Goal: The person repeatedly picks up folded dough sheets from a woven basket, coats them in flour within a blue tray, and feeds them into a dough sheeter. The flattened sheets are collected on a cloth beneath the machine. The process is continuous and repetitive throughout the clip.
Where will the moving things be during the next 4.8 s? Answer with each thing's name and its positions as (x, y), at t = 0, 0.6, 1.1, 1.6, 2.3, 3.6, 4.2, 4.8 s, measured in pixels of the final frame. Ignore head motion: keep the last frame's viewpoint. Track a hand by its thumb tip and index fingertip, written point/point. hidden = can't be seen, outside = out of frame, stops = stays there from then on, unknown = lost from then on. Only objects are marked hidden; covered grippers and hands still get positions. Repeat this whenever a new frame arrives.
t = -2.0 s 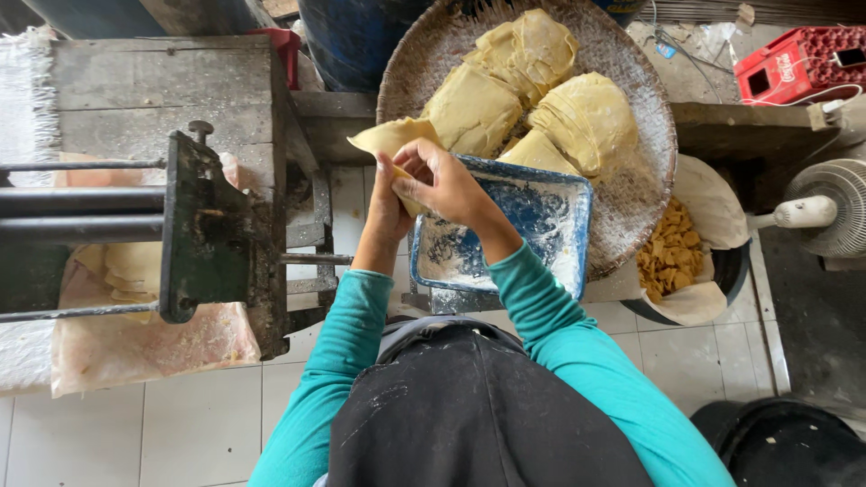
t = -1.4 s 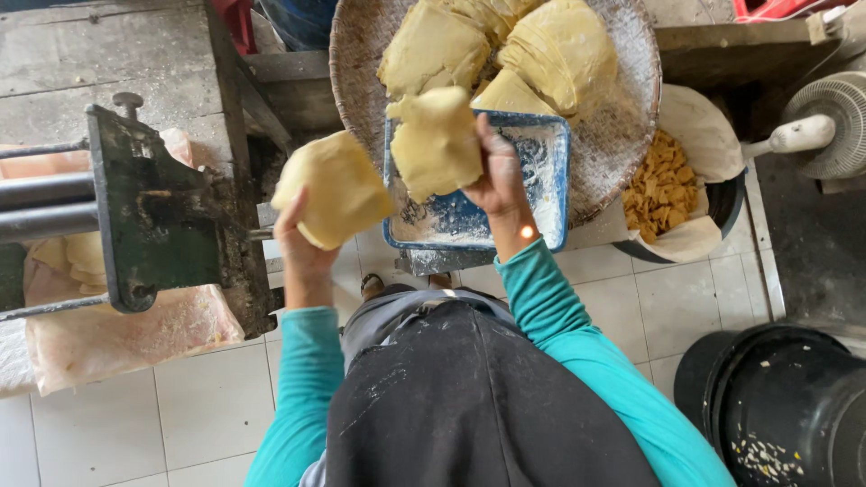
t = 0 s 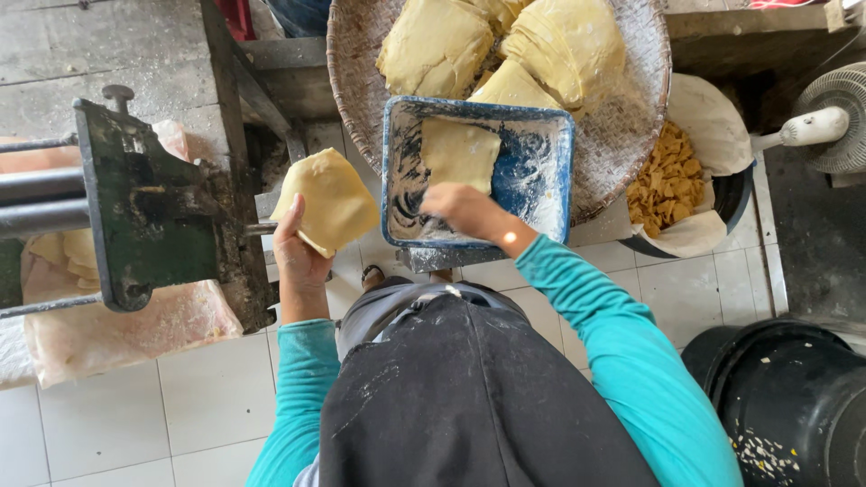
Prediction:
blue plastic flour tray: (476, 174) (476, 174) (476, 174) (476, 174) (476, 174) (476, 174) (482, 154) (469, 151)
square yellow dough sheet: (459, 157) (427, 162) (445, 147) (453, 157) (255, 256) (62, 269) hidden hidden
square yellow dough sheet: (327, 200) (330, 202) (330, 208) (319, 216) (240, 388) (478, 165) (517, 143) (490, 126)
left hand: (296, 198)/(308, 176) (303, 202)/(316, 180) (298, 204)/(310, 181) (287, 219)/(300, 195) (205, 409)/(217, 375) (421, 168)/(415, 128) (409, 173)/(396, 157) (461, 163)/(449, 165)
right hand: (433, 209)/(429, 210) (416, 175)/(409, 139) (456, 132)/(468, 122) (469, 175)/(446, 164) (302, 224)/(273, 234) (505, 169)/(513, 155) (449, 188)/(445, 191) (466, 142)/(468, 106)

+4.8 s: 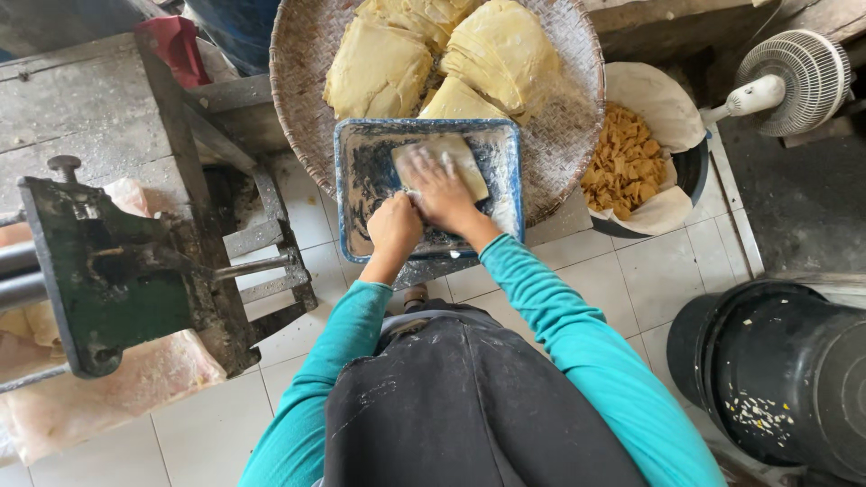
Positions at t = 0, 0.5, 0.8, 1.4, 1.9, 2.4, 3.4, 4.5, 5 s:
square yellow dough sheet: (441, 169) (432, 180) (435, 185) (435, 177) (284, 263) (66, 389) (42, 326) stops
torn yellow dough sheet: hidden hidden hidden hidden hidden hidden (343, 69) (426, 187) (426, 187)
left hand: (419, 207)/(408, 210) (410, 202)/(409, 200) (407, 206)/(408, 199) (410, 189)/(403, 166) (268, 276)/(262, 259) (32, 400)/(16, 401) (222, 210)/(208, 195) (341, 194)/(321, 178) (359, 209)/(344, 185)
right hand: (421, 186)/(418, 152) (454, 159)/(465, 151) (459, 170)/(465, 156) (429, 195)/(425, 162) (467, 178)/(461, 172) (398, 124)/(397, 123) (372, 51)/(378, 41) (395, 256)/(372, 258) (407, 239)/(400, 237)

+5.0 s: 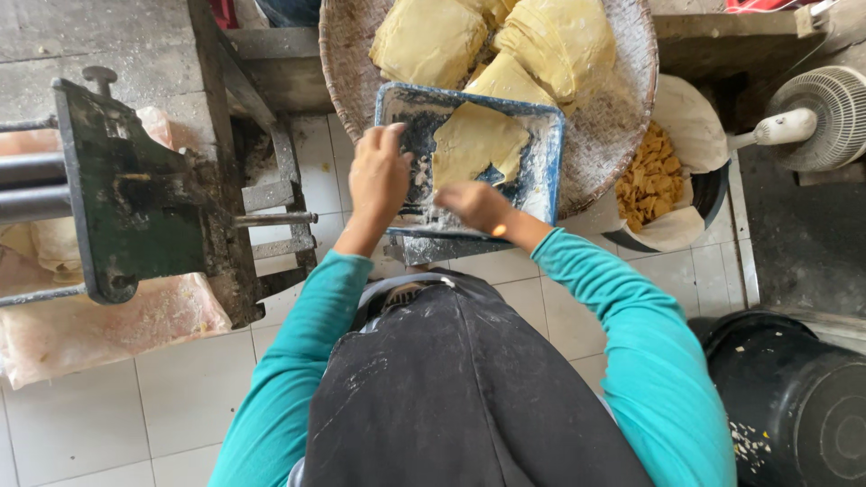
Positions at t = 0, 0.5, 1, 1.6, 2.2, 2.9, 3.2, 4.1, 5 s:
torn yellow dough sheet: (478, 146) (459, 150) (459, 123) (440, 169) (224, 292) (35, 247) (35, 247) hidden hidden
square yellow dough sheet: hidden hidden hidden hidden hidden (407, 23) (403, 19) (461, 75) (434, 147)
left hand: (408, 158)/(398, 129) (427, 165)/(433, 142) (421, 113)/(440, 114) (407, 155)/(407, 146) (187, 292)/(186, 272) (43, 272)/(8, 278) (222, 277)/(223, 268) (368, 170)/(376, 153) (391, 176)/(385, 157)
right hand: (449, 198)/(442, 195) (481, 154)/(483, 126) (464, 159)/(462, 143) (463, 163)/(455, 139) (485, 150)/(481, 143) (450, 11)/outside (436, 16)/outside (474, 55)/(475, 36) (417, 179)/(403, 142)

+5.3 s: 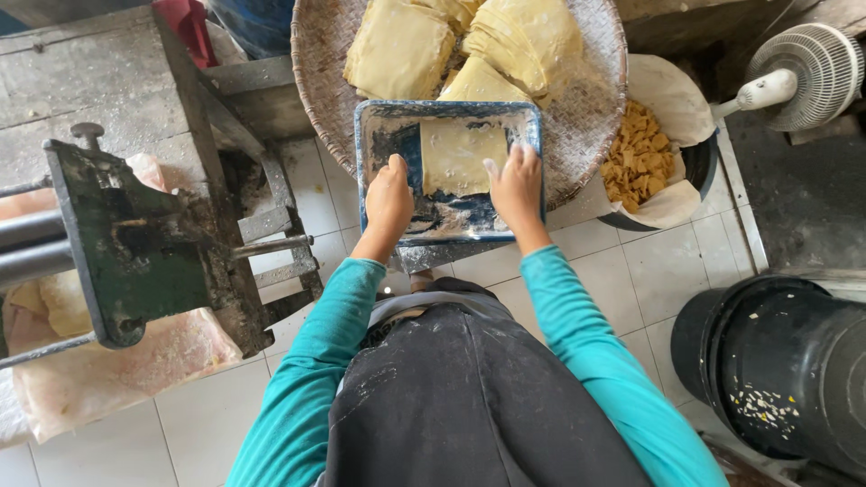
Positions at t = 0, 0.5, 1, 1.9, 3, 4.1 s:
square yellow dough sheet: (461, 157) (466, 117) (452, 164) (288, 250) (34, 280) hidden
square yellow dough sheet: hidden hidden hidden hidden (370, 37) (421, 144)
left hand: (406, 185)/(401, 170) (404, 134)/(421, 138) (421, 181)/(404, 155) (284, 272)/(277, 232) (63, 383)/(11, 407) (399, 164)/(426, 167)
right hand: (483, 169)/(509, 147) (457, 114)/(464, 105) (479, 186)/(475, 181) (477, 163)/(472, 158) (403, 30)/(411, 5) (412, 184)/(420, 161)

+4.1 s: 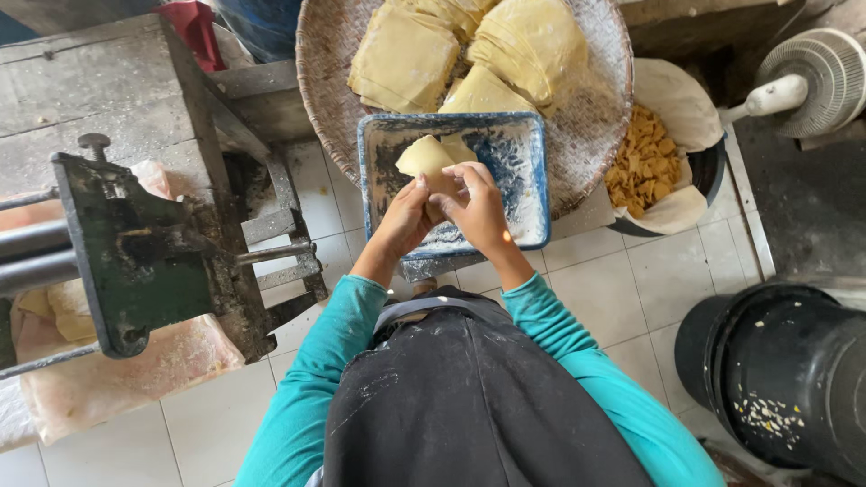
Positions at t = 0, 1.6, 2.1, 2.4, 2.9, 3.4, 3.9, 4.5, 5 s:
square yellow dough sheet: (444, 157) (443, 182) (444, 183) (444, 183) (447, 185) (501, 154) (452, 172) (449, 175) (285, 258)
yellow dough sheet: (425, 158) (449, 39) (418, 65) stops
left hand: (419, 176)/(445, 178) (403, 192)/(406, 170) (379, 186)/(369, 161) (372, 191)/(363, 179) (395, 190)/(386, 167) (421, 167)/(428, 159) (409, 178)/(407, 163) (402, 184)/(405, 168) (295, 269)/(280, 223)
right hand: (435, 197)/(443, 173) outside (422, 254)/(411, 253) (441, 185)/(438, 177) (470, 192)/(494, 157) (493, 137)/(494, 121) (446, 251)/(439, 247) (472, 214)/(462, 179) (487, 164)/(483, 158)

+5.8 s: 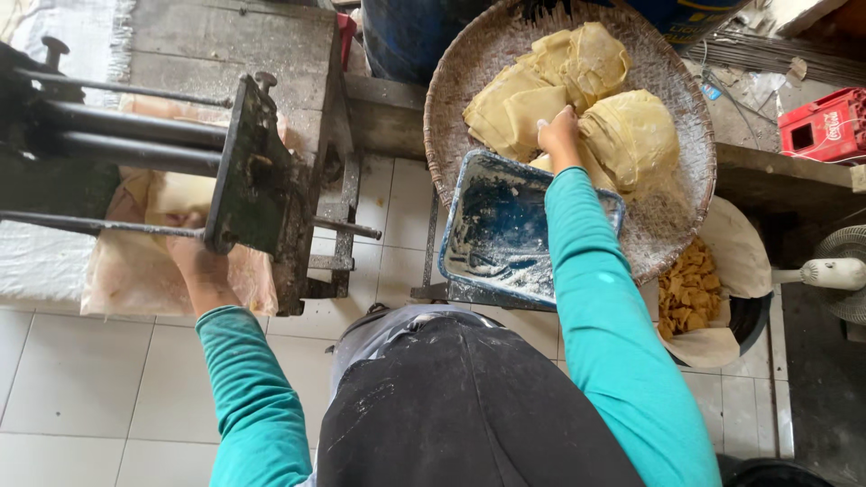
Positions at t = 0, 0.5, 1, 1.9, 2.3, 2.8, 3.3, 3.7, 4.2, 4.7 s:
blue plastic flour tray: (528, 233) (528, 233) (532, 241) (537, 242) (541, 245) (539, 236) stops
square yellow dough sheet: (181, 199) (211, 188) (211, 188) hidden hidden hidden hidden hidden hidden hidden
yellow dough sheet: (534, 115) (545, 109) (539, 126) (555, 214) (553, 215) (550, 214) (533, 216) (537, 222) (557, 223) (535, 221)
left hand: (198, 213)/(183, 202) (384, 248)/(379, 248) (480, 217)/(486, 200) (484, 199)/(480, 179) (475, 207)/(471, 192) (511, 213)/(511, 184) (505, 219)/(508, 202) (501, 217)/(504, 198) (532, 218)/(530, 205) (506, 231)/(495, 212)
right hand: (540, 118)/(572, 101) (543, 122)/(580, 110) (535, 134)/(580, 125) (530, 211)/(533, 203) (483, 286)/(475, 281) (525, 291)/(515, 285) (563, 220)/(570, 209) (551, 243)/(581, 220) (595, 211)/(598, 203) (540, 284)/(553, 278)

